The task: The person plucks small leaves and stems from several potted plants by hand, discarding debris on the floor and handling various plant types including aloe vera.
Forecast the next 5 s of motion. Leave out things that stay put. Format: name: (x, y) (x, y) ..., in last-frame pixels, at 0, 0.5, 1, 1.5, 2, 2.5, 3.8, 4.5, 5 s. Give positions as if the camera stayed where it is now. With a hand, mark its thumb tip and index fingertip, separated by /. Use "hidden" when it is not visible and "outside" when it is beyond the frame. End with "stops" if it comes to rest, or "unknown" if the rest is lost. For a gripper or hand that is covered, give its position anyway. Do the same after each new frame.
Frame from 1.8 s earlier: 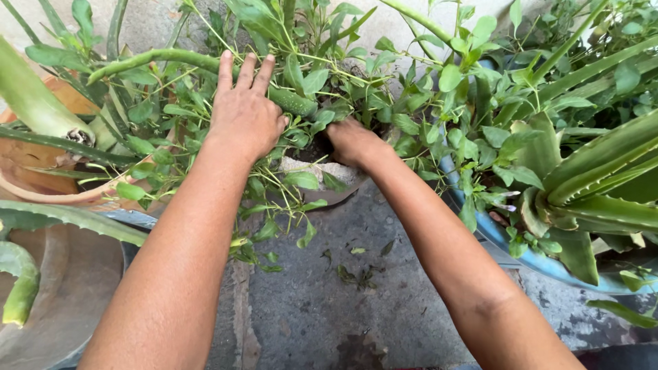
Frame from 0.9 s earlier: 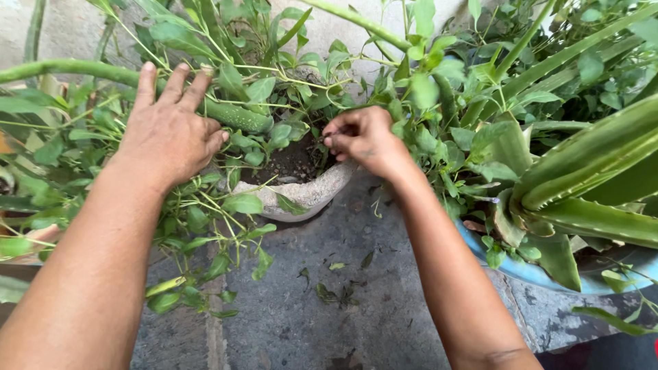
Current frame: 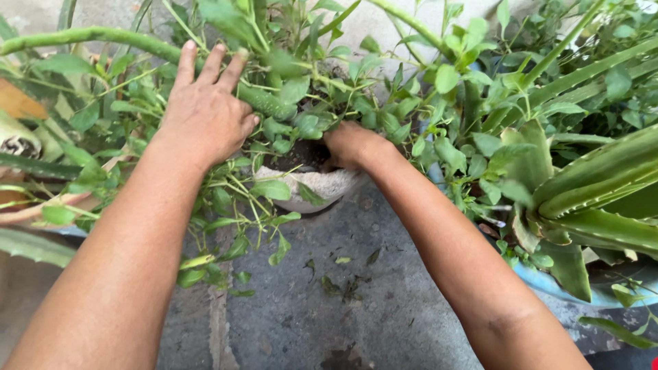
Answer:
leafy green trailing stem: (637, 303) (637, 303) (637, 303) (637, 303) (637, 303) (637, 303) (637, 303) (637, 303) outside
long curved speckled aloe leaf: (154, 45) (157, 52) (152, 47) (152, 52) (182, 115) (266, 166) (254, 149) hidden hidden
aloe vera plant with cut leaf tips: (555, 203) (555, 203) (555, 203) (555, 203) (555, 203) (555, 203) (555, 203) (594, 150) (611, 129)
left hand: (256, 123)/(235, 127) (257, 123)/(237, 127) (254, 120)/(235, 126) (256, 128)/(230, 135) (279, 157)/(260, 145) (372, 180)/(353, 140) (552, 297)/(599, 259) (551, 203)/(589, 182) (577, 165)/(598, 158)
right hand: (326, 171)/(338, 154) (324, 170)/(315, 158) (343, 125)/(330, 139) (354, 209)/(349, 211) (352, 201)/(345, 193) (345, 172)/(353, 112) outside outside outside/(621, 305)

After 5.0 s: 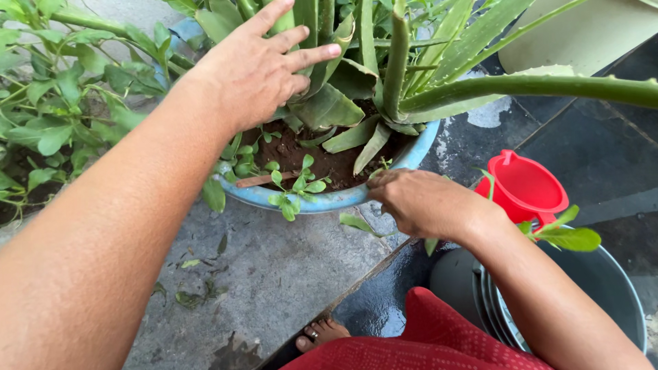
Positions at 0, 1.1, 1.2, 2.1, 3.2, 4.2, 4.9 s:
leafy green trailing stem: (483, 214) (433, 232) (429, 231) (360, 193) (374, 276) stops
aloe vera plant with cut leaf tips: (293, 51) (277, 55) (276, 57) (276, 58) (277, 75) (270, 72) (279, 76)
left hand: (279, 96)/(301, 80) (225, 84)/(276, 63) (225, 84)/(277, 65) (230, 95)/(280, 72) (271, 130)/(294, 106) (261, 134)/(285, 108) (261, 141)/(291, 111)
right hand: (402, 205)/(370, 193) (350, 205)/(352, 174) (350, 203)/(352, 174) (332, 139)/(328, 129) (310, 143)/(308, 125) (373, 134)/(364, 129) (373, 120)/(359, 120)

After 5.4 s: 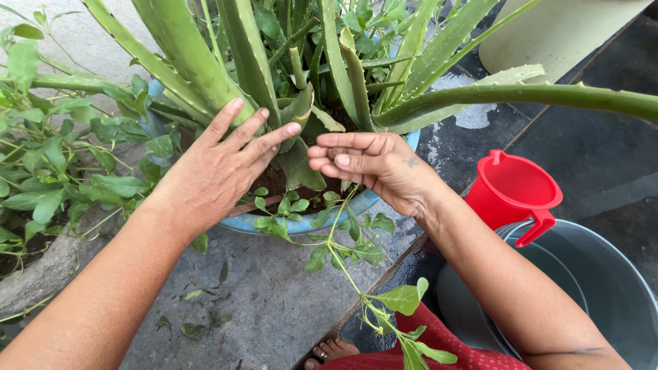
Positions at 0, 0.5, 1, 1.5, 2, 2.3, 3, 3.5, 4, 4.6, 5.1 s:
leafy green trailing stem: (358, 290) (358, 290) (358, 290) (358, 290) (424, 183) (413, 178) (359, 140) (390, 132) (328, 79) (263, 106) (317, 122)
aloe vera plant with cut leaf tips: (252, 113) (252, 111) (253, 111) (255, 115) (242, 143) (251, 153) stops
left hand: (249, 192)/(269, 145) (249, 177)/(266, 146) (247, 175)/(267, 145) (249, 179)/(264, 150) (250, 218)/(282, 188) (271, 236)/(278, 211) (260, 203)/(244, 161) (241, 211)/(213, 158) (246, 221)/(218, 166) (262, 200)/(265, 151) (243, 188)/(246, 146)
right hand: (341, 153)/(321, 139) (336, 139)/(337, 159) (330, 140)/(329, 151) (351, 225)/(323, 217) (374, 158)/(365, 148) (370, 146)/(373, 133) (326, 139)/(322, 141) (348, 132)/(343, 129) (314, 143)/(314, 122) (302, 163)/(283, 138) (330, 184)/(311, 119)

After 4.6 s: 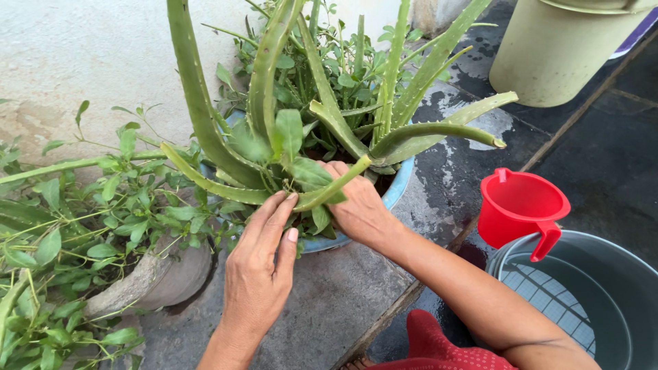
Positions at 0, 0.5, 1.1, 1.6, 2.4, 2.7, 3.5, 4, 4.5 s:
leafy green trailing stem: (288, 159) (329, 166) (346, 169) (397, 180) (349, 193) (352, 196) (348, 196) (344, 196) (345, 206)
left hand: (292, 231)/(292, 193) (277, 223)/(277, 191) (286, 236)/(274, 201) (311, 245)/(305, 225) (362, 202)/(357, 211) (365, 202)/(358, 205) (360, 204)/(357, 212) (353, 205)/(350, 203) (345, 222)/(345, 222)
right hand: (323, 199)/(306, 180) (348, 214)/(326, 164) (379, 231)/(373, 162) (396, 214)/(400, 157) (424, 167)/(422, 147) (373, 192)/(386, 176) (373, 209)/(369, 191) (389, 200)/(383, 186) (324, 317)/(321, 304)

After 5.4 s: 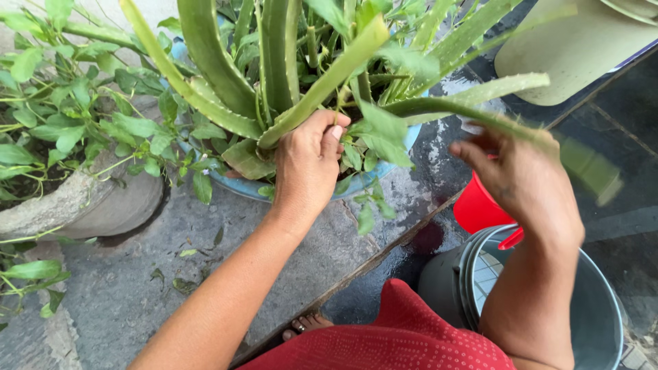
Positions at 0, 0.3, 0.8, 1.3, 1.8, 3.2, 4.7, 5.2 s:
leafy green trailing stem: (355, 111) (315, 106) (311, 101) (353, 67) (352, 56) hidden hidden hidden
long dark green aloe leaf: (493, 118) (520, 90) (503, 120) (516, 130) (510, 95) hidden hidden hidden
left hand: (339, 132)/(345, 127) (324, 128)/(326, 128) (319, 125)/(320, 122) (335, 80)/(331, 74) (334, 97)/(336, 65) outside outside outside
right hand: (453, 149)/(457, 118) (386, 105)/(402, 40) (376, 112)/(381, 78) (398, 150)/(388, 122) (387, 135)/(370, 90) outside outside outside

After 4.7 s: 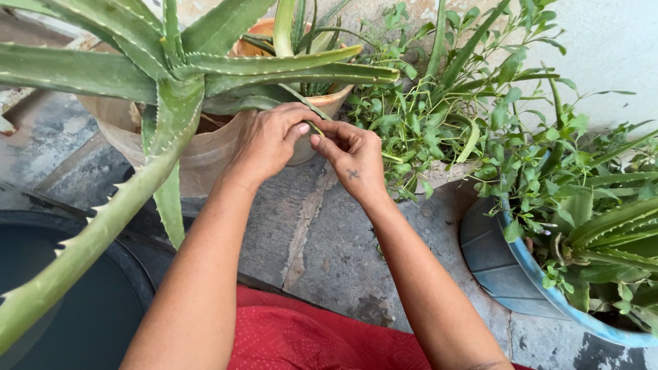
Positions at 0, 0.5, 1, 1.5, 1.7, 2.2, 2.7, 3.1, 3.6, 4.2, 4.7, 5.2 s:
thin aloe leaf tip: (315, 129) (327, 142) (330, 141) (331, 147) (331, 144) (329, 139) (330, 136) (330, 141) (332, 149) (330, 150) (330, 153) (356, 183)
left hand: (307, 128)/(314, 118) (319, 138)/(315, 136) (325, 139)/(322, 137) (317, 141)/(325, 141) (312, 139)/(327, 135) (315, 139)/(325, 132) (317, 129)/(325, 129) (315, 141)/(324, 137) (312, 145)/(323, 146) (316, 149)/(323, 146) (319, 149)/(325, 147) (319, 153)/(335, 154)
right hand: (312, 138)/(314, 125) (329, 143)/(333, 143) (337, 143)/(332, 146) (337, 148)/(333, 148) (336, 145)/(331, 146) (330, 144)/(328, 150) (335, 140)/(328, 146) (336, 147)/(330, 152) (333, 154)/(329, 161) (333, 155)/(331, 162) (335, 159)/(331, 164) (355, 196)/(363, 206)

